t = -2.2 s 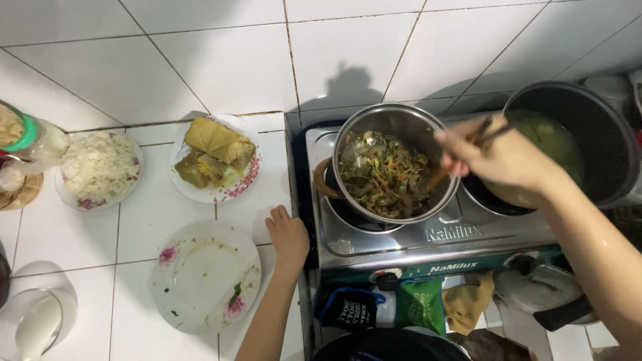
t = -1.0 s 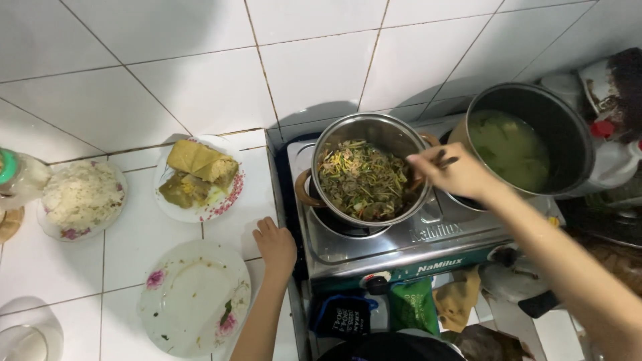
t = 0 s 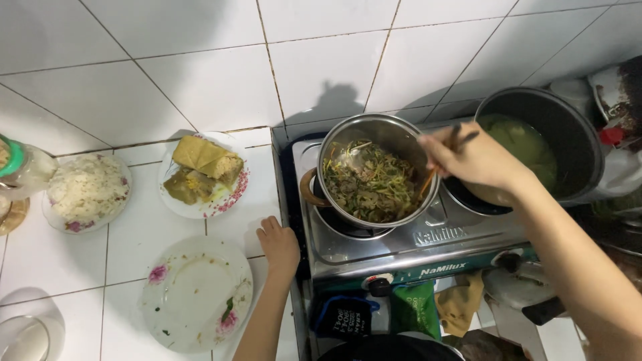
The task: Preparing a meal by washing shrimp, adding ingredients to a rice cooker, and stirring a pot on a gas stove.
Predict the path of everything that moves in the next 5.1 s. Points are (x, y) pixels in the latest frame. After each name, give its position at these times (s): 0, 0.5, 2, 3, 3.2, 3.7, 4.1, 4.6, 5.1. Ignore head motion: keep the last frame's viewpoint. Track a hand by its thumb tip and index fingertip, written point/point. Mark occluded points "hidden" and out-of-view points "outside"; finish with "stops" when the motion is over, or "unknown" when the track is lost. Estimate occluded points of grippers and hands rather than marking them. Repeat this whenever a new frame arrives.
pair of wooden chopsticks: (442, 160) (386, 148) (385, 149) (359, 147) (363, 154) (428, 176) (398, 154) (387, 159) (410, 196)
right hand: (418, 142)/(424, 162) (376, 131)/(375, 155) (366, 137)/(376, 159) (346, 127)/(352, 150) (340, 142)/(353, 161) (408, 162)/(421, 180) (378, 135)/(378, 157) (367, 144)/(382, 166) (391, 184)/(400, 201)

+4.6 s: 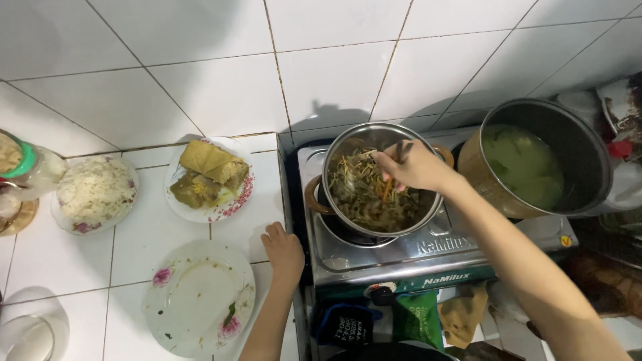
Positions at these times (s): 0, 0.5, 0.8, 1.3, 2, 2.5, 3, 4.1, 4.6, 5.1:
pair of wooden chopsticks: (394, 170) (416, 208) (407, 174) (421, 170) (416, 152) (424, 169) (432, 162) (422, 194) (393, 149) (403, 166)
right hand: (375, 155)/(388, 177) (398, 196)/(405, 213) (395, 154)/(391, 171) (402, 160)/(411, 180) (412, 129)/(407, 149) (412, 145)/(417, 167) (416, 145)/(424, 166) (405, 179)/(408, 203) (382, 130)/(383, 150) (383, 144)/(401, 167)

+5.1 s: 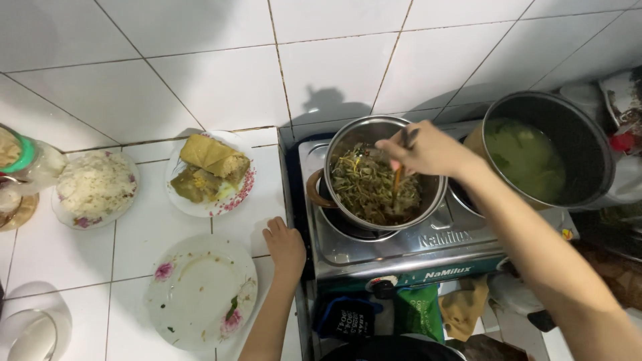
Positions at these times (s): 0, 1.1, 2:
pair of wooden chopsticks: (400, 166) (396, 158) (414, 177)
right hand: (381, 144)/(398, 168) (379, 141)/(385, 164) (404, 156)/(397, 175)

